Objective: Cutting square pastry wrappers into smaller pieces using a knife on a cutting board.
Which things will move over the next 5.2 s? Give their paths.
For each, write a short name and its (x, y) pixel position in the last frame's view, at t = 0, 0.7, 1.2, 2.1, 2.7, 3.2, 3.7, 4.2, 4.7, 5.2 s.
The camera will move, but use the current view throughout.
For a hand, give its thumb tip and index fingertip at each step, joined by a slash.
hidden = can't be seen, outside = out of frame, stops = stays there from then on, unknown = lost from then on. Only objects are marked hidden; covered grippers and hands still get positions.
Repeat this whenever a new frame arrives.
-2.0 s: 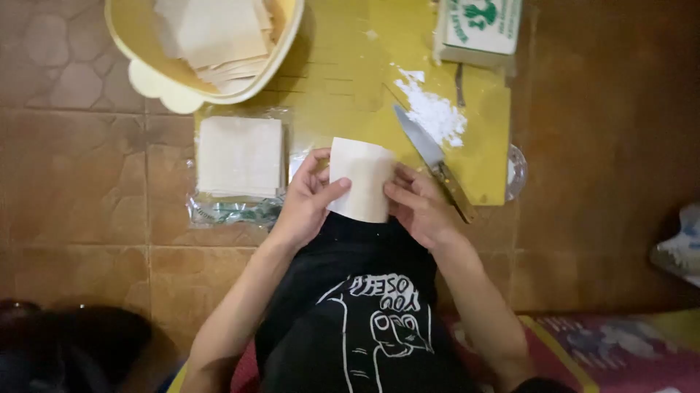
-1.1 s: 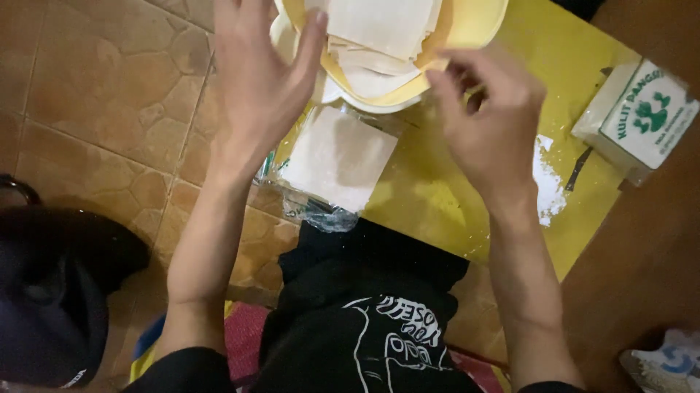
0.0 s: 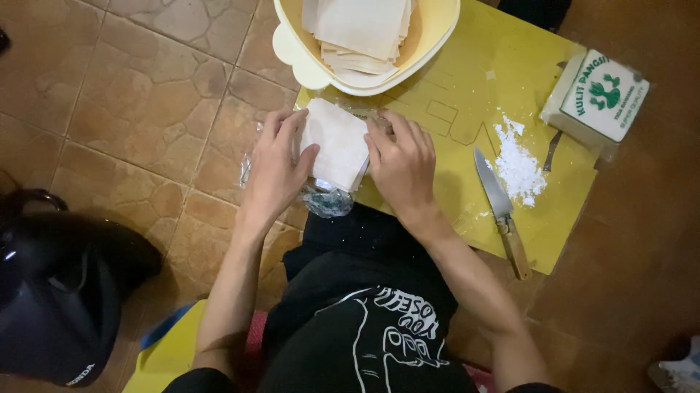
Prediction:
square pastry wrapper: (334, 144) (340, 143) (436, 193) (444, 179) stops
wooden-handled kitchen knife: (501, 212) (501, 212) (505, 210) (513, 208) (455, 215) (471, 210) (475, 212) (476, 214) stops
left hand: (314, 147)/(306, 112) (329, 151)/(304, 92) (416, 197)/(425, 169) (442, 236)/(449, 202) (437, 227)/(441, 199) (436, 223)/(443, 197) stops
right hand: (366, 135)/(367, 124) (378, 143)/(374, 136) (468, 169)/(474, 148) (511, 243)/(521, 221) (454, 244)/(455, 219) (464, 239)/(464, 215) (466, 241)/(467, 215) (469, 242)/(472, 217) (472, 244)/(475, 221) (474, 245)/(476, 220)

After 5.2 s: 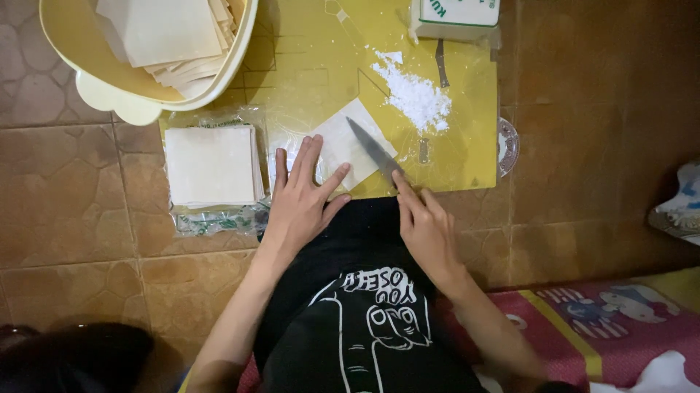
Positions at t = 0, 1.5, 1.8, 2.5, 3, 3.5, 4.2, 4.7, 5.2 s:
wooden-handled kitchen knife: (393, 171) (379, 170) (381, 169) (394, 160) (409, 152) (384, 187) (395, 174) (401, 171) (408, 168)
left hand: (352, 195)/(349, 167) (351, 196)/(348, 168) (352, 195)/(349, 168) (353, 195)/(348, 167) (354, 197)/(350, 167) (364, 207)/(357, 176) stops
right hand: (401, 200)/(392, 175) (387, 198)/(380, 174) (387, 199)/(380, 175) (399, 188)/(391, 164) (416, 180)/(408, 154) (395, 214)/(385, 191) (401, 203)/(391, 179) (406, 199)/(397, 175) (415, 195)/(408, 170)

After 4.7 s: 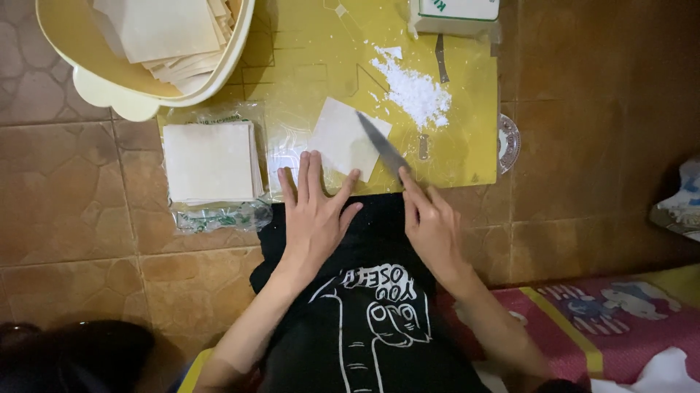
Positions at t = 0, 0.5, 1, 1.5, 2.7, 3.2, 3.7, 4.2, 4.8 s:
wooden-handled kitchen knife: (400, 167) (408, 164) (427, 155) (419, 158) (385, 164) (394, 156) (408, 153) (397, 172) (397, 167)
left hand: (363, 202)/(357, 170) (362, 203)/(358, 171) (363, 202)/(359, 168) (345, 172)/(340, 147) (356, 195)/(350, 165) (354, 196)/(351, 165) (354, 197)/(352, 165) (362, 197)/(356, 164) (360, 197)/(355, 165)
right hand: (405, 195)/(397, 171) (415, 192)/(407, 166) (435, 186)/(428, 160) (429, 186)/(419, 161) (386, 198)/(376, 173) (393, 191)/(385, 167) (414, 183)/(405, 158) (404, 199)/(394, 174) (406, 195)/(397, 170)

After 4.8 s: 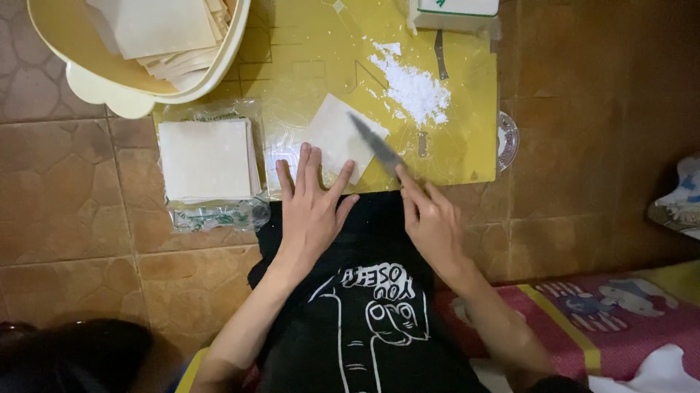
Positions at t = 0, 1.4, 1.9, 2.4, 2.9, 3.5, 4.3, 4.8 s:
square pastry wrapper: (345, 138) (342, 142) (339, 153) (332, 153) (330, 150) (336, 144) (337, 145) (343, 143)
wooden-handled kitchen knife: (396, 165) (419, 151) (424, 151) (403, 163) (365, 174) (378, 155) (371, 151) (415, 143)
left hand: (359, 195)/(353, 162) (355, 197)/(355, 167) (333, 158)/(331, 166) (318, 166)/(289, 120) (345, 200)/(338, 176) (354, 199)/(347, 172) (353, 200)/(347, 172) (361, 202)/(357, 166)
right hand: (405, 193)/(396, 168) (424, 182)/(415, 155) (435, 182)/(426, 155) (414, 195)/(404, 169) (377, 198)/(364, 176) (382, 186)/(373, 160) (377, 183)/(369, 158) (421, 174)/(416, 146)

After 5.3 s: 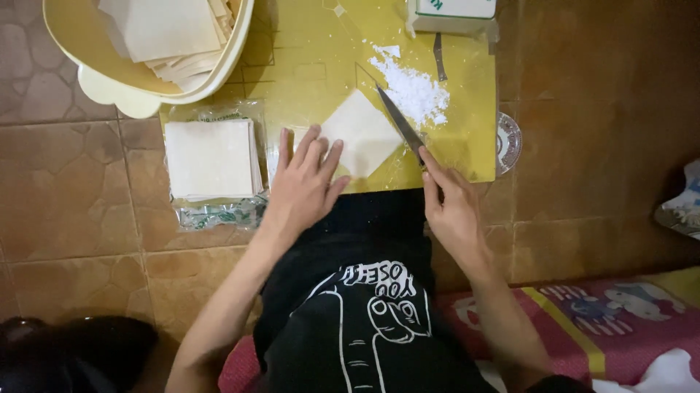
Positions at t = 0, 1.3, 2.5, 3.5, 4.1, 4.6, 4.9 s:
square pastry wrapper: (358, 133) (346, 133) (353, 156) (341, 170) (237, 125) (150, 1) (154, 10)
wooden-handled kitchen knife: (418, 146) (374, 166) (419, 139) (416, 141) stops
left hand: (349, 178)/(342, 146) (353, 193)/(347, 160) (349, 186)/(355, 177) (327, 155)/(333, 158) (188, 99)/(192, 81) unknown
right hand: (428, 178)/(420, 151) (383, 194)/(376, 169) (428, 166)/(423, 140) (417, 166)/(415, 145) (267, 125)/(269, 98) outside (174, 1)/(188, 4)

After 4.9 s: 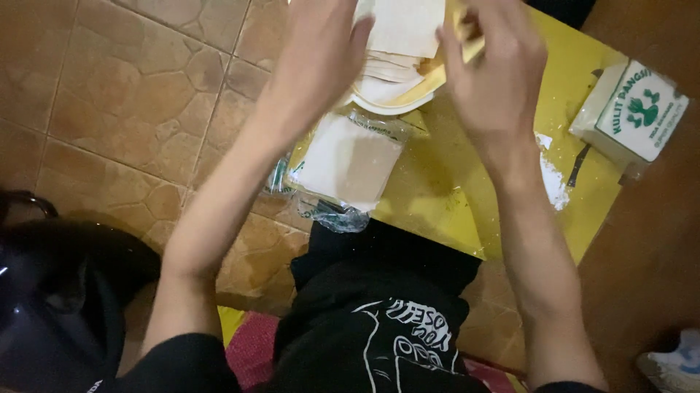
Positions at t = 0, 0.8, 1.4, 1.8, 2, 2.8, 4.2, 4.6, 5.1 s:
square pastry wrapper: (348, 162) (352, 161) (377, 170) (378, 172) (374, 161) (489, 186) (462, 189) stops
wooden-handled kitchen knife: (531, 226) (531, 226) (531, 226) (531, 226) (531, 226) (531, 226) (485, 238) (481, 237) (489, 227)
right hand: (444, 32)/(459, 43) (392, 157)/(390, 149) (424, 156)/(418, 145) (425, 146)/(417, 141) (418, 134)/(416, 132) (523, 172)/(514, 162) (484, 266)/(487, 239) (479, 265)/(479, 241) (485, 257)/(486, 233)

